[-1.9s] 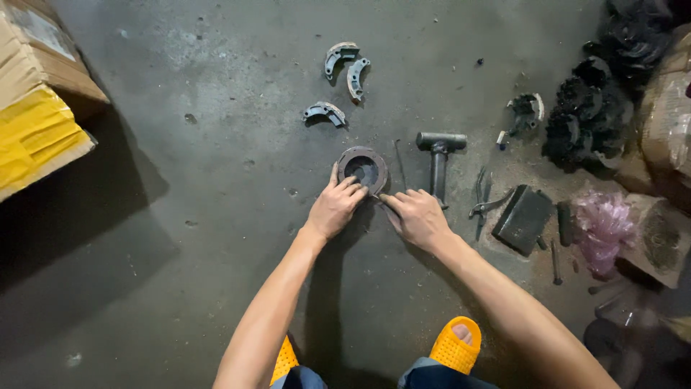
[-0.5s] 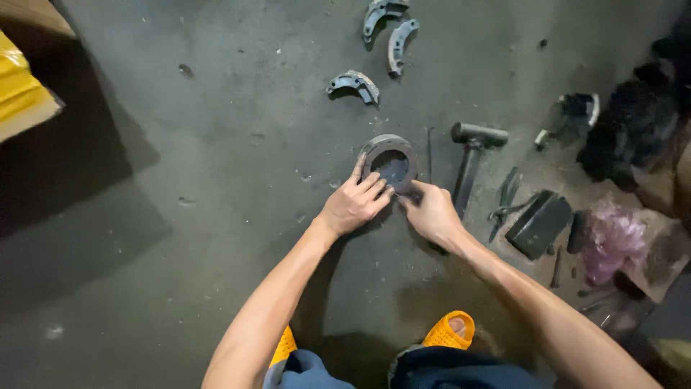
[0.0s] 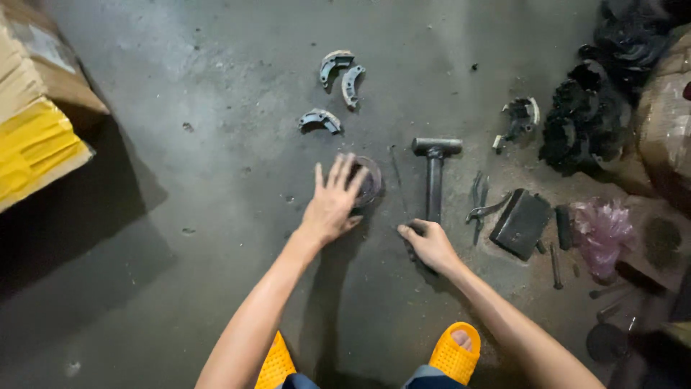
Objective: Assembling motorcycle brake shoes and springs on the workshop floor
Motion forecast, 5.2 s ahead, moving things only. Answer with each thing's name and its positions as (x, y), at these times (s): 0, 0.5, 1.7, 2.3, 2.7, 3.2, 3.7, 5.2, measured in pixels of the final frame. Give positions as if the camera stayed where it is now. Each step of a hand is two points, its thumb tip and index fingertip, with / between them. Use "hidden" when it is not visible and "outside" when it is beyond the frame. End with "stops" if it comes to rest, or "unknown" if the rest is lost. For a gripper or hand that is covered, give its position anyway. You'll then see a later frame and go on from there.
round metal shoe assembly: (358, 184) (360, 185) (363, 196) (361, 189) (365, 196) (364, 186) (362, 190) (367, 186)
flat metal retaining ring: (358, 182) (358, 186) (364, 200) (365, 189) (362, 198) (357, 189) (357, 194) (364, 185)
black-handled screwdriver: (416, 229) (405, 185) (390, 178) (397, 192) (415, 265) (476, 181) stops
left hand: (358, 215)/(366, 172) (371, 217)/(355, 170) (386, 216)/(372, 171) (378, 201)/(366, 168) (368, 171)/(364, 170) (363, 158)/(359, 159) (358, 168)/(355, 164) (377, 220)/(355, 158)
right hand: (404, 229)/(406, 228) (395, 188)/(391, 184) (387, 185)/(386, 173) (397, 193)/(390, 181) (411, 268)/(406, 256) (455, 188)/(466, 176) (437, 189)/(446, 172) (409, 187)/(411, 187)

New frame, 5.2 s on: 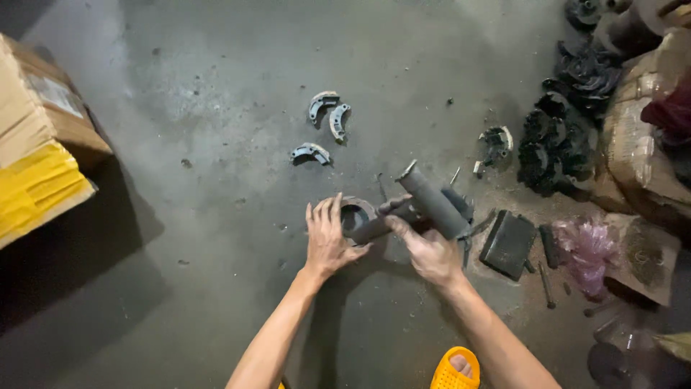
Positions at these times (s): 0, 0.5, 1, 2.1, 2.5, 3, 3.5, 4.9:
round metal shoe assembly: (352, 220) (353, 220) (352, 226) (349, 226) (349, 226) (349, 226) (353, 233) (363, 234)
flat metal retaining ring: (352, 218) (353, 219) (350, 226) (327, 207) (343, 188) (359, 188) stops
T-shaped steel hammer: (416, 209) (404, 207) (433, 208) (439, 245) (433, 249) (429, 261) (429, 222) (449, 233)
left hand: (367, 251)/(341, 194) (371, 246)/(342, 189) (361, 252)/(342, 199) (318, 210)/(300, 198) (336, 174)/(333, 168) (351, 240)/(333, 196) (365, 258)/(337, 207) (375, 262)/(350, 204)
right hand: (385, 222)/(389, 221) (358, 209)/(367, 206) (436, 211)/(425, 204) (422, 255)/(424, 247) (427, 260)/(420, 251) (412, 260)/(415, 242) (397, 218)/(403, 214) (395, 237)/(398, 224)

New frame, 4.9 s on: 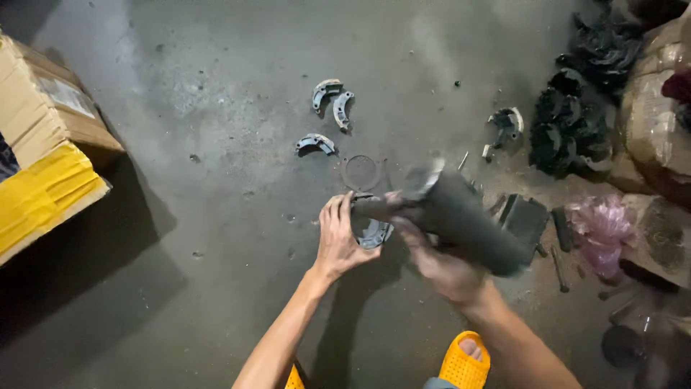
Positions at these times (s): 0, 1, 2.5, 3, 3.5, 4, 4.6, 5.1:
round metal shoe assembly: (366, 221) (349, 232) (366, 242) (353, 232) (360, 234) (358, 234) (356, 242) (351, 238)
T-shaped steel hammer: (448, 219) (410, 221) (445, 219) (428, 224) (378, 215) (406, 219) (429, 214) (422, 221)
left hand: (379, 249)/(353, 192) (362, 259)/(333, 209) (361, 276)/(362, 212) (365, 262)/(336, 210) (378, 261)/(347, 208) (376, 262)/(344, 207) (354, 274)/(354, 213) (362, 268)/(336, 214)
right hand: (395, 224)/(398, 211) (389, 242)/(387, 228) (400, 224)/(401, 219) (401, 228)/(398, 231) (365, 231)/(365, 223) (377, 239)/(372, 220) (388, 221)/(392, 213) (397, 232)/(400, 225)

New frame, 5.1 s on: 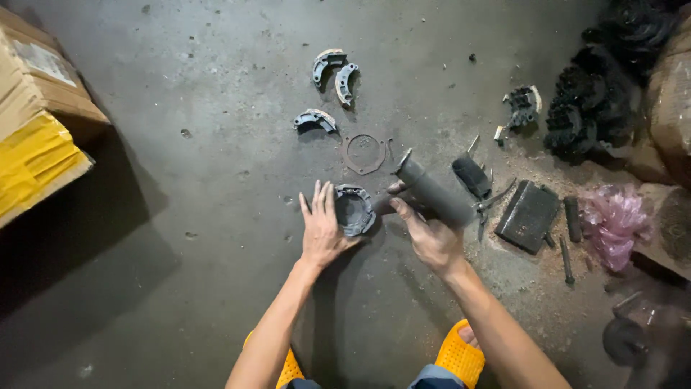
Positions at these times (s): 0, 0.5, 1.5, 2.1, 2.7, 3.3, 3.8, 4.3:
T-shaped steel hammer: (425, 194) (380, 199) (375, 196) (421, 203) (417, 196) (394, 194) (417, 200) (436, 204)
left hand: (361, 242)/(335, 185) (377, 238)/(345, 185) (370, 244)/(342, 187) (354, 246)/(336, 185) (358, 238)/(329, 185) (375, 241)/(340, 183) (381, 237)/(345, 177) (372, 241)/(342, 175)
right hand: (398, 205)/(401, 198) (358, 209)/(363, 209) (353, 218)/(356, 207) (381, 205)/(388, 205) (382, 207)/(386, 197) (356, 211)/(359, 211) (379, 223)/(379, 197) (400, 202)/(401, 198)

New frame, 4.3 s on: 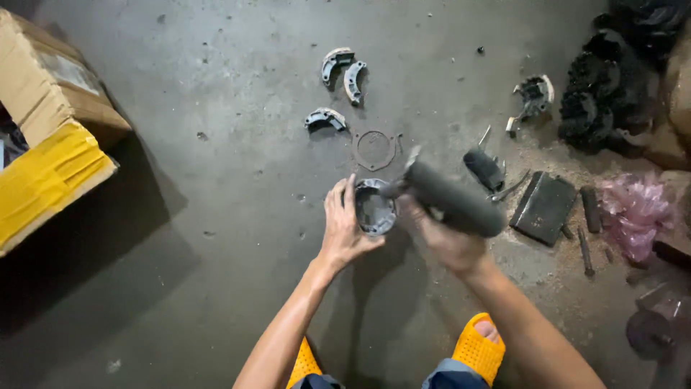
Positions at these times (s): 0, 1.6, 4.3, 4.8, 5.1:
round metal shoe assembly: (370, 207) (328, 205) (328, 205) (328, 205) (337, 195)
T-shaped steel hammer: (443, 198) (416, 140) (416, 140) (426, 119) (430, 129)
left hand: (383, 240)/(351, 175) (318, 383)/(286, 377) (27, 346)/(89, 312) (342, 235)/(310, 174) (354, 224)/(312, 171)
right hand: (407, 197)/(408, 193) (444, 286)/(440, 273) (461, 214)/(456, 198) (429, 153)/(444, 136) (406, 161)/(414, 146)

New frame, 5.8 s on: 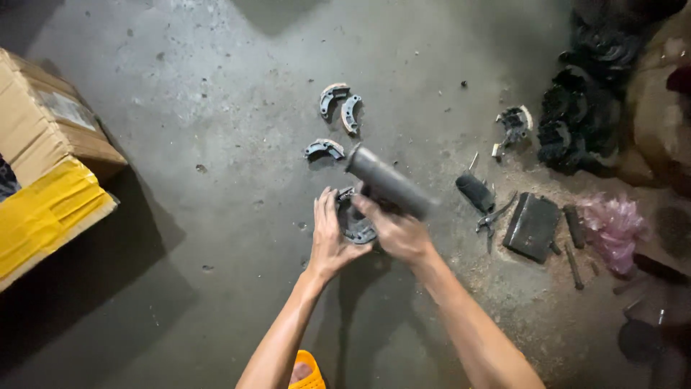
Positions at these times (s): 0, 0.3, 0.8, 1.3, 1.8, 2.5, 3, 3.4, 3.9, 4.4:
T-shaped steel hammer: (388, 188) (367, 186) (383, 191) (411, 200) (423, 197) (409, 193) (411, 192) (403, 186) (419, 196) (427, 198)
left hand: (373, 249)/(336, 192) (374, 252)/(334, 194) (372, 249)/(331, 195) (368, 253)/(334, 198) (347, 256)/(345, 193) (367, 245)/(333, 195) (381, 241)/(338, 189) (382, 246)/(336, 190) (369, 252)/(343, 190) (366, 252)/(328, 201)
right hand: (357, 205)/(355, 191) (345, 203)/(349, 192) (353, 196)/(364, 195) (363, 209)/(362, 214) (370, 195)/(370, 199) (375, 199)/(373, 199) (366, 204)/(379, 177) (367, 192)/(368, 194) (382, 198)/(380, 189) (397, 200)/(395, 209)

